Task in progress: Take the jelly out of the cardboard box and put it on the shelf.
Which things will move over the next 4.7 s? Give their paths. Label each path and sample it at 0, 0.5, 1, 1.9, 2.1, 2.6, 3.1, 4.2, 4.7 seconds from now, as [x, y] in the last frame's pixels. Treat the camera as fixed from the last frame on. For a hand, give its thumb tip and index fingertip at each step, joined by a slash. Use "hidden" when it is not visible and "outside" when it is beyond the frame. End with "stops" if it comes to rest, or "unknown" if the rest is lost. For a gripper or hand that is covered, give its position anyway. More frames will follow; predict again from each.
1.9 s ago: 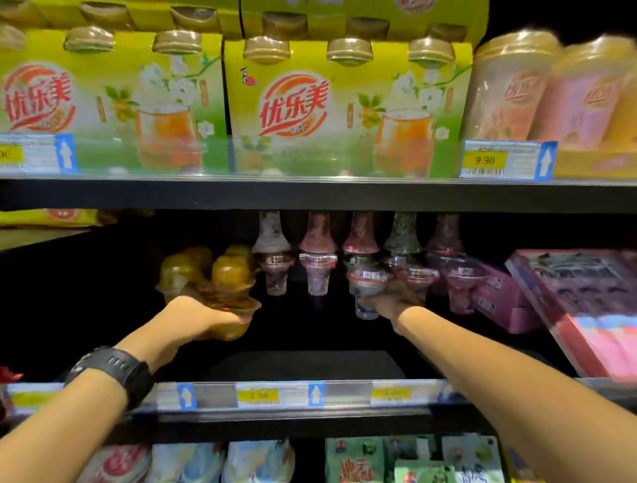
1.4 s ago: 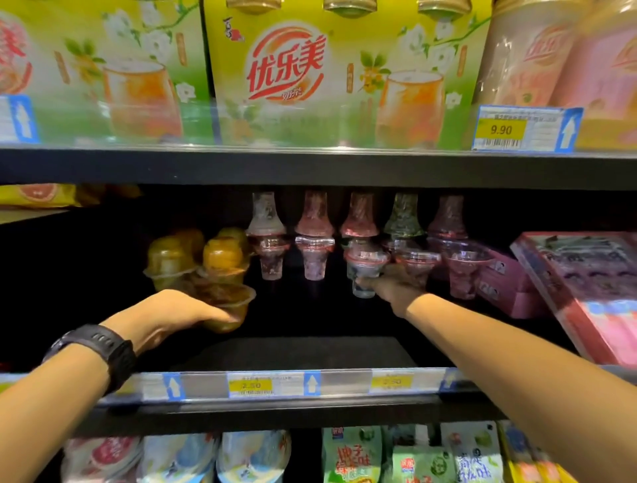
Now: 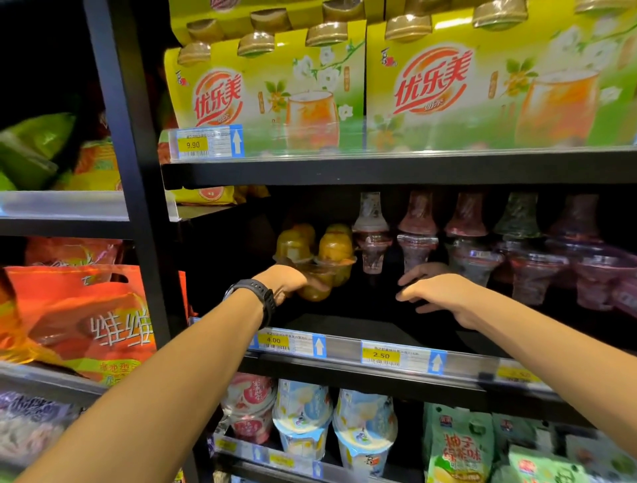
orange jelly cup: [316, 281] [327, 284] stops
left hand: [338, 290]/[322, 269] [340, 297]/[322, 281] [342, 300]/[325, 284] [351, 337]/[327, 275] [359, 441]/[330, 352] outside outside outside outside
right hand: [396, 297]/[397, 286] [384, 304]/[385, 292] [405, 304]/[413, 283] [475, 349]/[499, 275] [470, 440]/[492, 345] outside outside outside outside

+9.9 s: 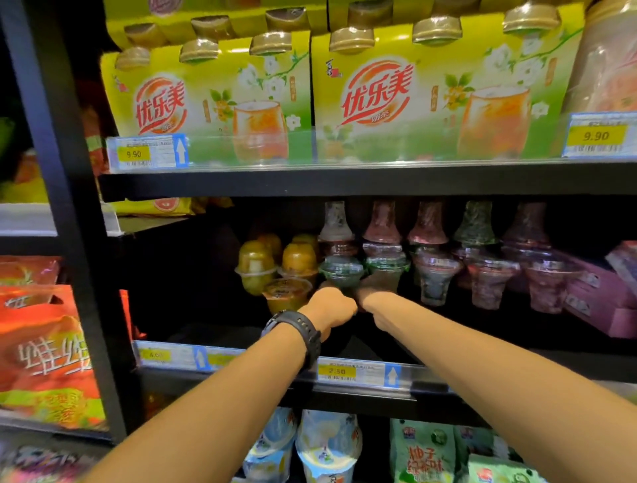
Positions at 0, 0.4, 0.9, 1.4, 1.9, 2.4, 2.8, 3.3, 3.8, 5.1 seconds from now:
left hand: [343, 306]/[343, 309] [343, 309]/[354, 302] [345, 305]/[351, 305] [330, 316]/[310, 264] [268, 459]/[254, 364] outside outside outside outside outside
right hand: [353, 298]/[352, 296] [350, 285]/[346, 283] [349, 298]/[343, 278] [368, 328]/[377, 268] [349, 476]/[350, 362] outside outside outside outside outside

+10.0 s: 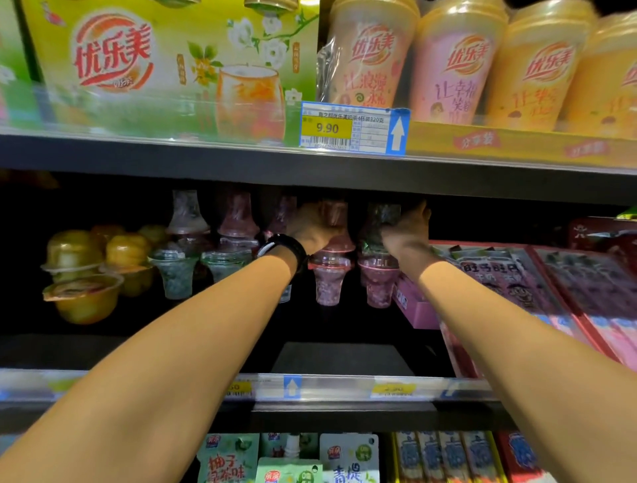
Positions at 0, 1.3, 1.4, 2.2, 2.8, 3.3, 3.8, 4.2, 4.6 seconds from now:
left hand: [343, 229]/[328, 217] [278, 308]/[256, 276] [264, 308]/[237, 280] unknown
right hand: [384, 226]/[428, 198] [324, 322]/[340, 283] [317, 323]/[340, 295] outside outside outside outside outside outside

